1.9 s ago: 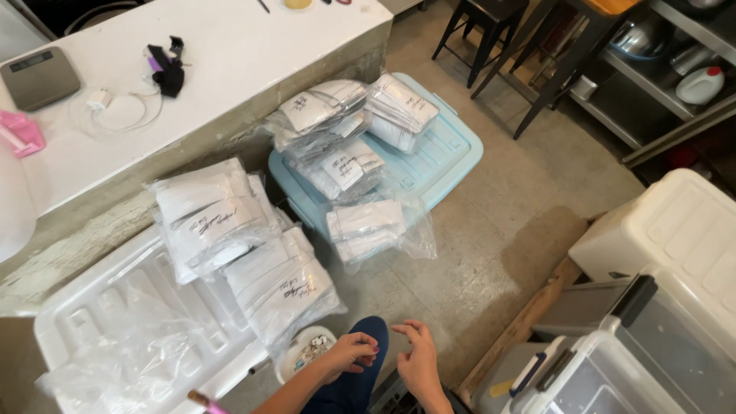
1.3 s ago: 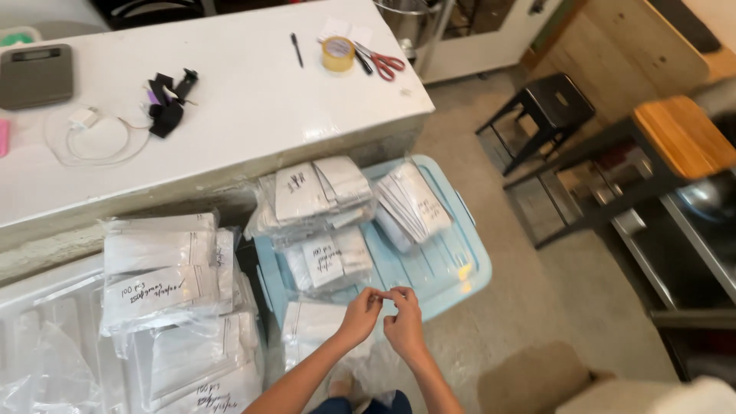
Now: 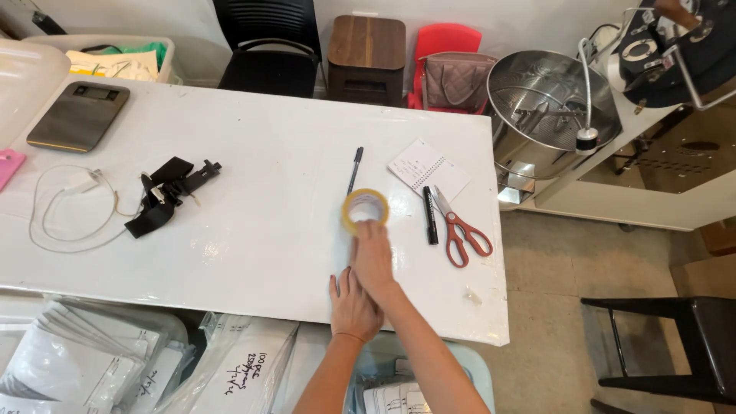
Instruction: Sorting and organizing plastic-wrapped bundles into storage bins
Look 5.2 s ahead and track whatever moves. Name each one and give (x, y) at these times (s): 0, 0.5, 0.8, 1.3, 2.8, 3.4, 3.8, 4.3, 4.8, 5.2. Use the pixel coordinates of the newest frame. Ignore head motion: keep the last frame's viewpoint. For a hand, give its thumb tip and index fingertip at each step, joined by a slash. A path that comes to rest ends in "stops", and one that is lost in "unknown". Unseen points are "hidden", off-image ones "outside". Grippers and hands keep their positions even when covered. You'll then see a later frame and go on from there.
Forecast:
yellow tape roll: (366, 210) (324, 220) stops
black marker: (430, 215) (406, 218) (356, 229) stops
red-handled scissors: (459, 231) (446, 258) (382, 269) (355, 254) stops
small spiral notebook: (428, 173) (428, 173) (428, 173) (446, 193) (405, 263) (405, 264) (406, 264) (405, 266) stops
left hand: (380, 300)/(369, 270) (385, 294)/(372, 268) (383, 294)/(367, 262) (385, 292)/(375, 271) (383, 291)/(381, 275) (384, 293)/(381, 275) (386, 294)/(382, 276) (383, 404)/(383, 396) outside outside
right hand: (355, 241)/(354, 224) (404, 239)/(415, 215) (369, 216)/(379, 202) (424, 204)/(448, 197) (398, 291)/(421, 269) (399, 290)/(430, 268) (400, 290)/(426, 280) (400, 310)/(417, 292) outside outside

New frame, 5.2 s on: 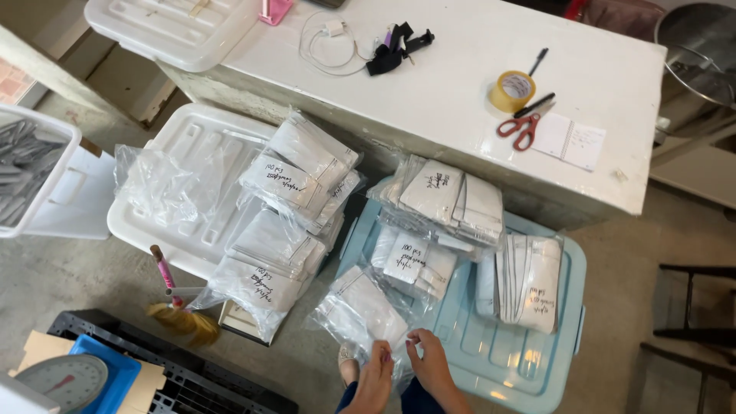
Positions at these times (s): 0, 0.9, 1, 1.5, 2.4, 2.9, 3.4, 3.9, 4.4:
empty clear plastic bag: (167, 186) (167, 186) (167, 186) (167, 186) (189, 172) (409, 47) (466, 105) stops
wrapped bundle of white pouches with check-marked label: (299, 164) (299, 164) (299, 164) (299, 164) (299, 164) (299, 164) (307, 177) (284, 181) (183, 164)
left hand: (388, 357)/(389, 357) (391, 368)/(389, 365) (388, 369)/(386, 366) (339, 315)/(336, 308) (202, 179)/(194, 173) (280, 169)/(280, 142) (272, 159)/(262, 156) (247, 165)/(243, 174) (141, 160)/(141, 169)
right hand: (408, 342)/(407, 338) (396, 347)/(393, 349) (395, 345)/(393, 347) (353, 327)/(352, 329) (304, 201)/(324, 197) (407, 98)/(418, 89) (369, 160)/(393, 160) (290, 193)/(307, 204) (192, 181)/(221, 179)

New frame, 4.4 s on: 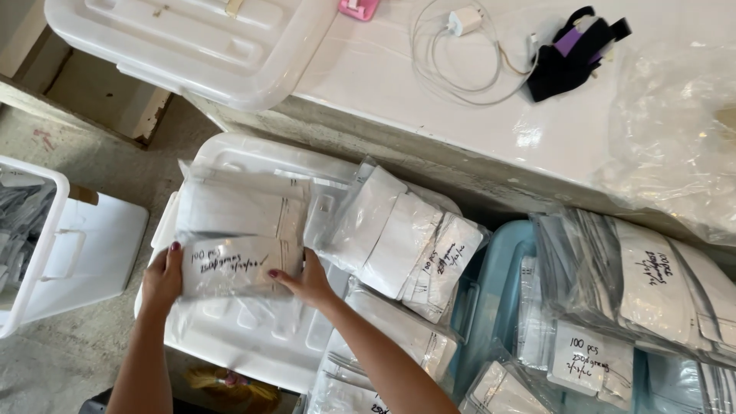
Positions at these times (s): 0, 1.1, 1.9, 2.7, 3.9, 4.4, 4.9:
wrapped bundle of white pouches with check-marked label: (239, 236) (219, 239) stops
wrapped bundle of white pouches: (400, 241) (395, 246) (363, 248) (339, 233) stops
wrapped bundle of white pouches: (385, 356) (385, 356) (385, 356) (385, 356) (374, 374) (373, 375) (365, 375)
left hand: (183, 242)/(179, 248) (360, 247)/(330, 240) (314, 253)/(279, 241) (293, 284)/(269, 274) (332, 351)/(314, 354) (330, 349)/(313, 354) (313, 354)/(320, 363)
right hand: (269, 274)/(296, 251) (430, 263)/(451, 258) (411, 270)/(425, 263) (402, 287)/(408, 278) (429, 364)/(418, 363) (429, 364)/(418, 365) (424, 371)/(407, 370)

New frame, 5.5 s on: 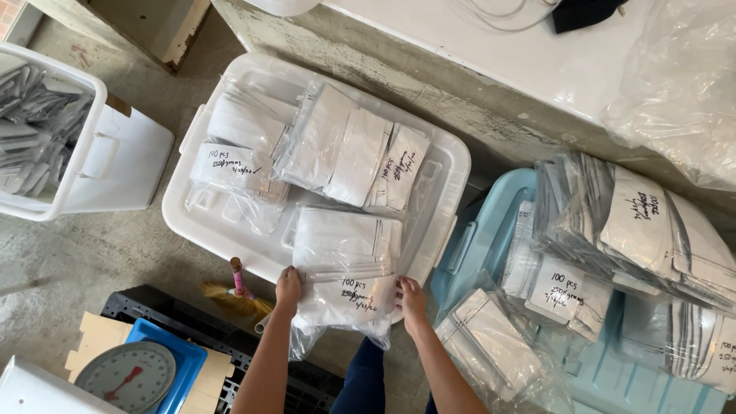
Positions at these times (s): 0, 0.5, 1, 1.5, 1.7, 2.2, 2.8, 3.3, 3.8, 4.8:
wrapped bundle of white pouches: (346, 270) (344, 271) (335, 315) stops
unlabelled bundle of white pouches in loose plastic: (489, 347) (489, 347) (482, 337) (534, 374) (582, 381) (599, 392) stops
large wrapped bundle of white pouches: (644, 224) (644, 224) (644, 224) (644, 224) (644, 224) (633, 226) (602, 268) (479, 302) (332, 254) (324, 236)
left hand: (293, 266)/(292, 266) (365, 286)/(368, 283) (445, 325)/(432, 313) (494, 384)/(485, 373) (537, 384)/(526, 365) (561, 179)/(530, 190) (546, 278)/(533, 245) (414, 305)/(412, 294) (273, 267)/(268, 253) (549, 268)/(555, 261)
right hand: (403, 279)/(400, 277) (451, 363)/(452, 354) (551, 388)/(573, 402) (602, 404)/(598, 393) (651, 412)/(654, 411) outside/(680, 276) (649, 324)/(651, 306) (532, 351)/(537, 328) (383, 297)/(394, 273) (709, 356)/outside

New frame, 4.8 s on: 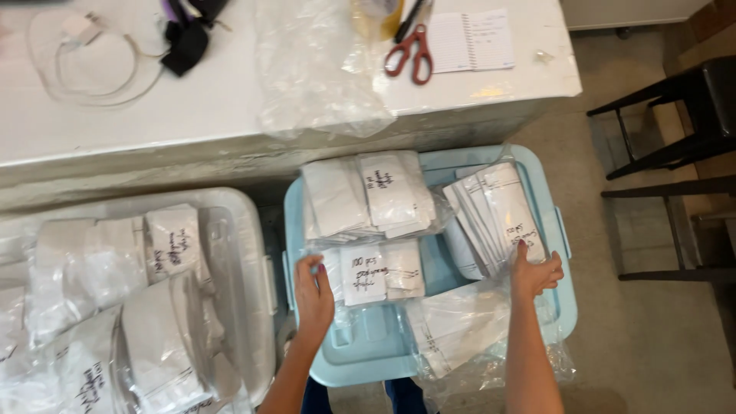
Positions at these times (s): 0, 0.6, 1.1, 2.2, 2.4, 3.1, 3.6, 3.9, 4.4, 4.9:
wrapped bundle of white pouches: (368, 195) (368, 195) (368, 195) (368, 195) (369, 200) (360, 207) (244, 257) (90, 324) outside (78, 327)
left hand: (319, 268)/(323, 258) (451, 285)/(454, 287) (403, 300)/(409, 297) (321, 258)/(308, 263) (309, 229)/(297, 237) (322, 242)/(305, 231) (199, 326)/(177, 310) outside outside outside
right hand: (520, 241)/(553, 250) (490, 248)/(531, 237) (510, 240)/(544, 232) (440, 201)/(453, 197) (418, 190)/(438, 203) (392, 231)/(421, 213) (272, 310)/(297, 262) (126, 394)/(168, 329) outside/(41, 358) (128, 359)/(115, 323)

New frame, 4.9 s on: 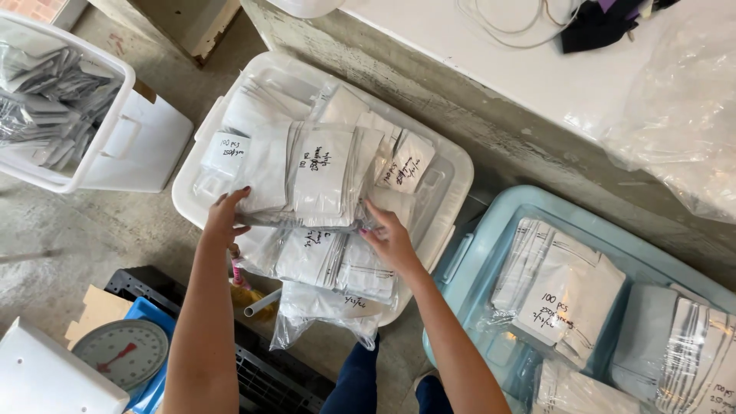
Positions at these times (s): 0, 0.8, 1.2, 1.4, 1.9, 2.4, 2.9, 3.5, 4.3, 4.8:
wrapped bundle of white pouches: (308, 175) (307, 162) (301, 157) (303, 159) (314, 159) stops
left hand: (249, 187)/(227, 193) (341, 210)/(354, 165) (342, 190)/(353, 145) (345, 201)/(354, 156) (455, 296)/(460, 272) (476, 306)/(471, 302) (470, 344)/(467, 342) (502, 347)/(506, 351) (460, 362)/(464, 364) (389, 377)/(396, 380)
right hand: (361, 233)/(370, 200) (501, 335)/(500, 323) (467, 336)/(464, 327) (451, 333)/(448, 325) (473, 344)/(479, 332) (560, 336)/(568, 334) outside (669, 389)/(709, 393) (510, 399)/(531, 359) (441, 408)/(441, 362)

